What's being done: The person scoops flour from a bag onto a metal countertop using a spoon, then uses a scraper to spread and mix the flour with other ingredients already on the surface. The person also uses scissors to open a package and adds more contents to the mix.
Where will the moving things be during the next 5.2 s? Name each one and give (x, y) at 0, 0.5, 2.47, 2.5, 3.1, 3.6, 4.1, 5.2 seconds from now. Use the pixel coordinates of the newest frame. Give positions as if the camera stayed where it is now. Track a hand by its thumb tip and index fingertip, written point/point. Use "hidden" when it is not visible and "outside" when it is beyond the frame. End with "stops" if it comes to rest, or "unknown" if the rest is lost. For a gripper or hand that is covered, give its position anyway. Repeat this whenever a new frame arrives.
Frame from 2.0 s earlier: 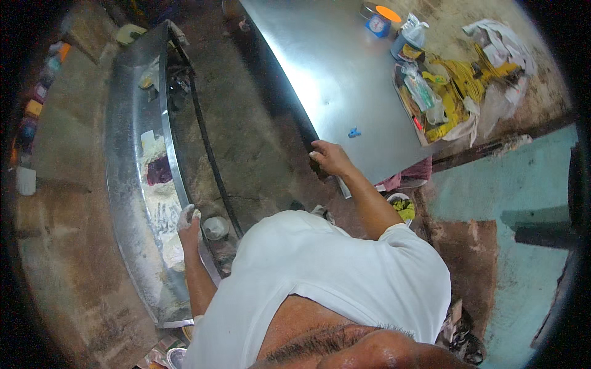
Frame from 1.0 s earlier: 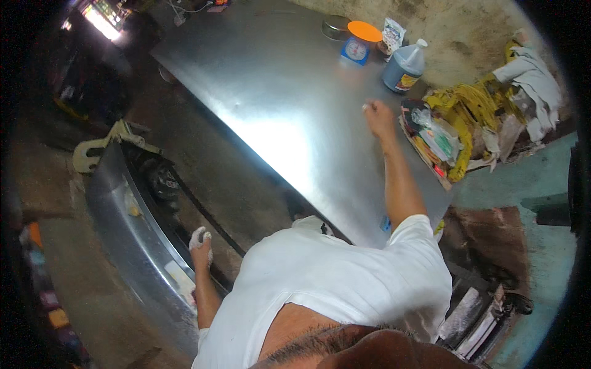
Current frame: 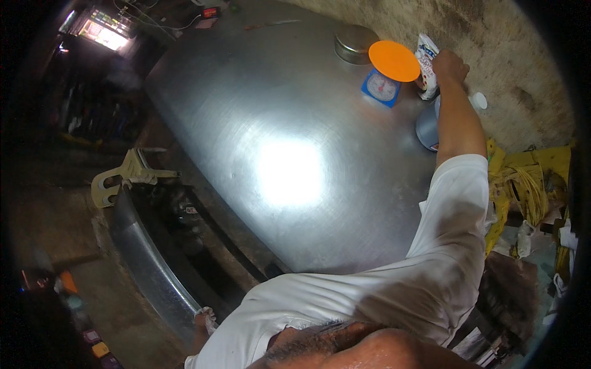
white baking powder pouch: (427, 65) (453, 27) (369, 287) (365, 294) (357, 301) stops
left hand: (207, 308)/(208, 307) (223, 296)/(222, 294) (251, 364)/(245, 361) outside/(248, 368) unknown
right hand: (443, 56)/(444, 56) (481, 16)/(482, 11) (352, 285)/(356, 275) (343, 291)/(346, 282) (297, 344)/(294, 341) (322, 358)/(323, 351) outside (391, 325)/(409, 308)

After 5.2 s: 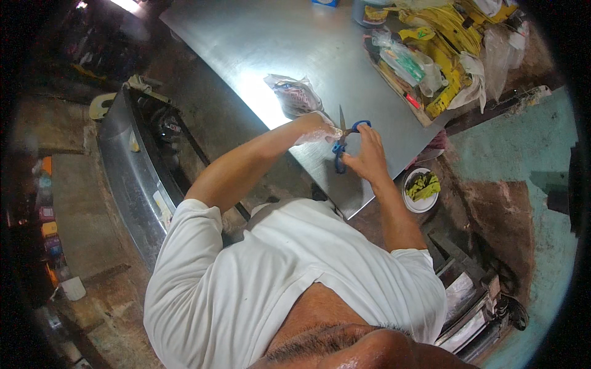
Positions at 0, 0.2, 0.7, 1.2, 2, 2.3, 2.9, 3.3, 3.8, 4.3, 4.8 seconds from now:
blue-handled scissors: (344, 137) (348, 134) (343, 120) (350, 109) (328, 90) (328, 90) (323, 86) (320, 84) (321, 85) (319, 84) (316, 83)
left hand: (338, 135)/(334, 138) (344, 127)/(339, 131) (304, 76)/(300, 70) (297, 86)/(304, 80) (306, 83)/(305, 82) (306, 83)/(304, 83) (305, 80)/(307, 78) (291, 79)/(293, 78) (292, 82)/(293, 82) (290, 76)/(294, 78) (293, 76)/(294, 75)
right hand: (345, 153)/(360, 127) (352, 148)/(364, 127) (349, 130)/(350, 122) (361, 124)/(367, 107) (342, 100)/(345, 81) (341, 98)/(344, 83) (337, 94)/(339, 81) (337, 93)/(339, 80) (337, 95)/(340, 82) (334, 93)/(336, 80) (327, 90)/(327, 77)

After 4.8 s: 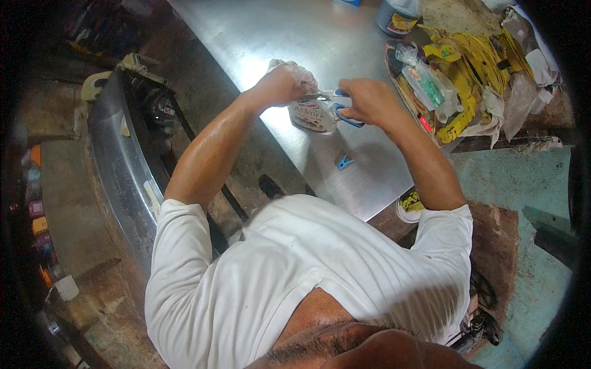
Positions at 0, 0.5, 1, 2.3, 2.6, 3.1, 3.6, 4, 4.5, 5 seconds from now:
blue-handled scissors: (334, 100) (331, 99) (329, 99) (364, 87) (372, 114) (371, 137) (334, 132) (180, 234) (171, 234) (161, 230)
white plastic pouch strip: hidden hidden hidden (248, 75) (240, 111) (247, 117) (189, 182) (178, 237) (166, 253) (115, 290)
left hand: (309, 87)/(311, 86) (294, 74)/(293, 70) (293, 88)/(293, 86) (240, 84)/(240, 80) (236, 118)/(236, 115) (243, 121)/(250, 121) (187, 191)/(191, 185) (181, 243)/(183, 245) (174, 257)/(174, 260) (163, 245)/(159, 244)
right hand: (346, 109)/(348, 94) (345, 108)/(348, 93) (336, 108)/(341, 95) (369, 107)/(382, 92) (371, 132)/(385, 124) (369, 151)/(378, 145) (328, 145)/(332, 131) (191, 235)/(185, 222) (175, 237)/(177, 227) (161, 227)/(164, 220)

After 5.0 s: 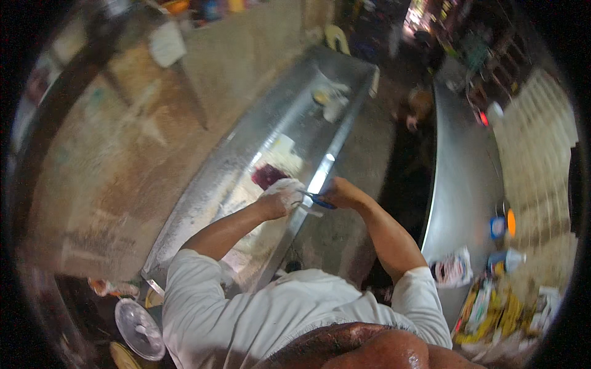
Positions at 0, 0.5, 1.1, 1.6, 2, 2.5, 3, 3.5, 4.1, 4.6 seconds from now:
blue-handled scissors: (316, 197) (88, 13) hidden hidden hidden hidden hidden hidden hidden hidden
white plastic pouch strip: (188, 136) (111, 10) (176, 108) (220, 160) (242, 185) (250, 298) outside outside outside outside
left hand: (294, 202)/(295, 199) (106, 39)/(107, 38) unknown
right hand: (321, 197)/(324, 196) (334, 151)/(335, 147) (346, 213)/(351, 209) (360, 243)/(366, 239) (421, 271)/(429, 266) (412, 267)/(416, 258) (339, 289)/(336, 277) (252, 366)/(244, 357) (153, 359)/(148, 354) (116, 344)/(112, 338)

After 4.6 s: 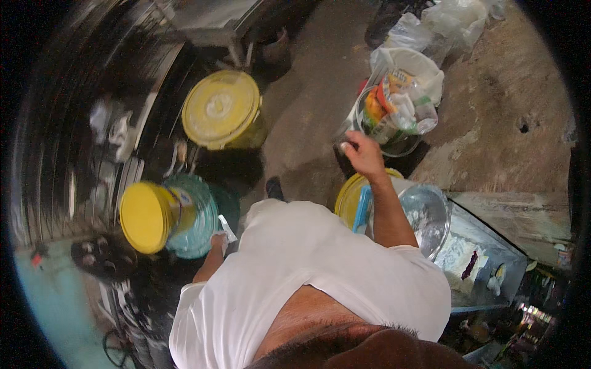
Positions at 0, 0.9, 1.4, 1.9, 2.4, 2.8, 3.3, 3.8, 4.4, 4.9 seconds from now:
white plastic pouch strip: (226, 229) (273, 61) (361, 40) hidden hidden hidden hidden hidden hidden hidden
left hand: (228, 231)/(226, 234) (271, 63)/(268, 66) (359, 40)/(354, 41) (405, 34)/(402, 34) (359, 65)/(357, 67) (358, 95)/(359, 96) (315, 224)/(318, 228) (320, 290)/(322, 290) (378, 320)/(379, 317) (424, 315)/(426, 311)
right hand: (345, 147)/(348, 135) (390, 46)/(394, 44) (395, 57)/(402, 60) (379, 63)/(390, 68) (315, 98)/(321, 114) (272, 143)/(269, 160) (247, 218)/(242, 232) (246, 294)/(245, 302) (334, 368)/outside outside

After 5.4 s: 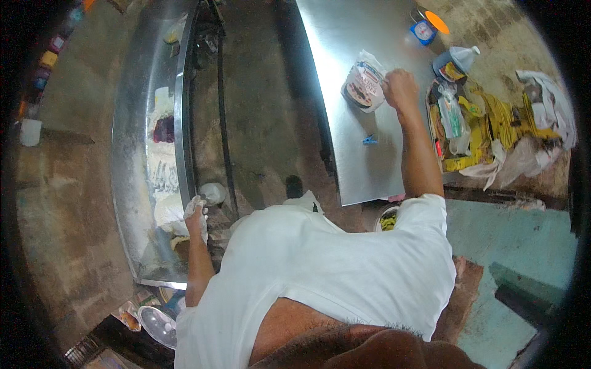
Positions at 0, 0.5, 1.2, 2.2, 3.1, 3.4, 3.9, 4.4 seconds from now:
white baking powder pouch: (366, 82) (356, 89) (132, 186) (160, 251) (259, 291) (239, 300) (173, 263) (165, 187)
small white spoon: (169, 326) (169, 326) (169, 326) (169, 326) (172, 324) (163, 332) (115, 256) (120, 172)
left hand: (201, 203)/(200, 197) (220, 160)/(220, 154) (131, 211)/(124, 181) (170, 282)/(155, 265) (273, 305)/(255, 300) (250, 320)/(238, 313) (176, 292)/(166, 275) (149, 211)/(156, 196)
right hand: (386, 84)/(388, 81) (359, 67)/(362, 65) (119, 182)/(115, 177) (113, 240)/(109, 241) (177, 316)/(173, 311) (167, 321)/(166, 320) (117, 241)/(119, 245) (130, 162)/(129, 165)

